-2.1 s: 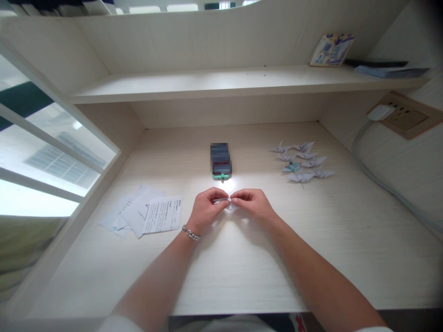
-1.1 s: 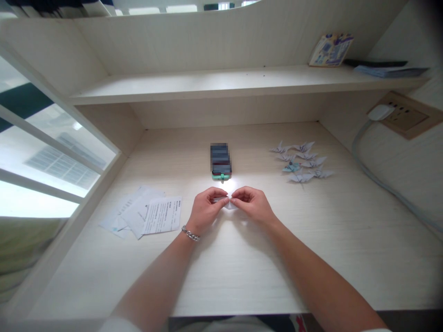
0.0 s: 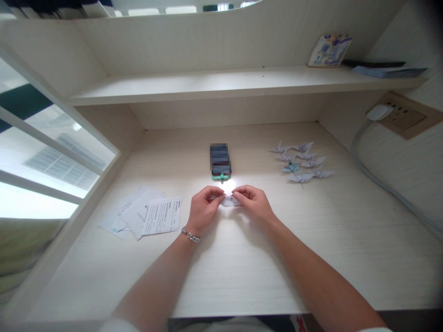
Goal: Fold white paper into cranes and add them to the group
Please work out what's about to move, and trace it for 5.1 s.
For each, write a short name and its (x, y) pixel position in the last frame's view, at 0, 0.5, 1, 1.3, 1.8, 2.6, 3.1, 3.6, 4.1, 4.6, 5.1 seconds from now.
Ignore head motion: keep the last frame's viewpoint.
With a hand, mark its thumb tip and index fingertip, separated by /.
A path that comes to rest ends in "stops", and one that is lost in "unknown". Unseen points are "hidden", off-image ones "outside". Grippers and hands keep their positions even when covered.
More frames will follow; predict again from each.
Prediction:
partly folded white paper: (230, 200) (228, 201) (229, 201) (229, 201) (229, 201) (230, 202) (230, 203) (230, 206) (233, 205) (231, 210) (233, 213)
left hand: (225, 197)/(224, 194) (225, 197)/(225, 194) (225, 197)/(225, 194) (226, 197)/(225, 195) (227, 198)/(225, 194) (228, 201)/(225, 196) (227, 200)/(224, 197) (230, 203)/(227, 200) (227, 201)/(225, 197) (230, 204)/(232, 204) (228, 208)/(233, 212)
right hand: (235, 196)/(233, 194) (233, 200)/(233, 195) (234, 196)/(232, 195) (234, 200)/(233, 196) (234, 199)/(233, 196) (236, 200)/(234, 195) (235, 199)/(234, 195) (237, 204)/(233, 207) (245, 202)/(240, 205) (235, 204)/(233, 207) (239, 206)/(237, 211)

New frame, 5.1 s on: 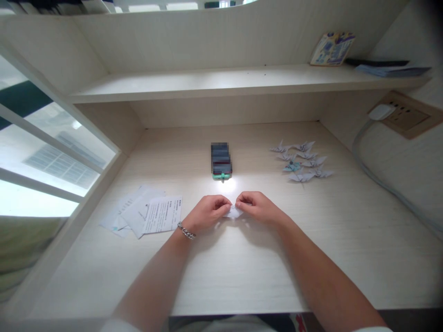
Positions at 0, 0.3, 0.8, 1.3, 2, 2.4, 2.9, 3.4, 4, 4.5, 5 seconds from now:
partly folded white paper: (233, 212) (232, 209) (233, 208) (234, 209) (231, 197) (230, 199) (231, 201) (231, 204) stops
left hand: (229, 208)/(234, 211) (223, 206)/(231, 207) (227, 205)/(232, 206) (229, 201)/(230, 202) (229, 197)/(228, 196) (230, 200)/(230, 195) (231, 201)/(231, 198) stops
right hand: (240, 205)/(238, 210) (242, 203)/(240, 207) (240, 202)/(238, 206) (237, 204)/(233, 207) (236, 196)/(234, 190) (235, 199)/(231, 195) (235, 201)/(231, 198) stops

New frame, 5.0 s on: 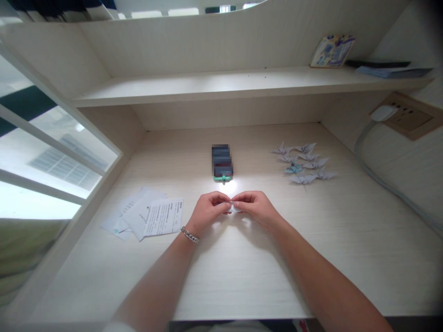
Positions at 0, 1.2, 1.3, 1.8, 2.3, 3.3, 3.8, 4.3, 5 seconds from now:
right hand: (235, 204)/(232, 202) (236, 203)/(234, 202) (236, 203)/(235, 201) (237, 203)/(234, 203) (237, 202)/(234, 200) (237, 202)/(237, 199) (239, 199)/(237, 193) (236, 205)/(233, 198) (239, 205)/(234, 198)

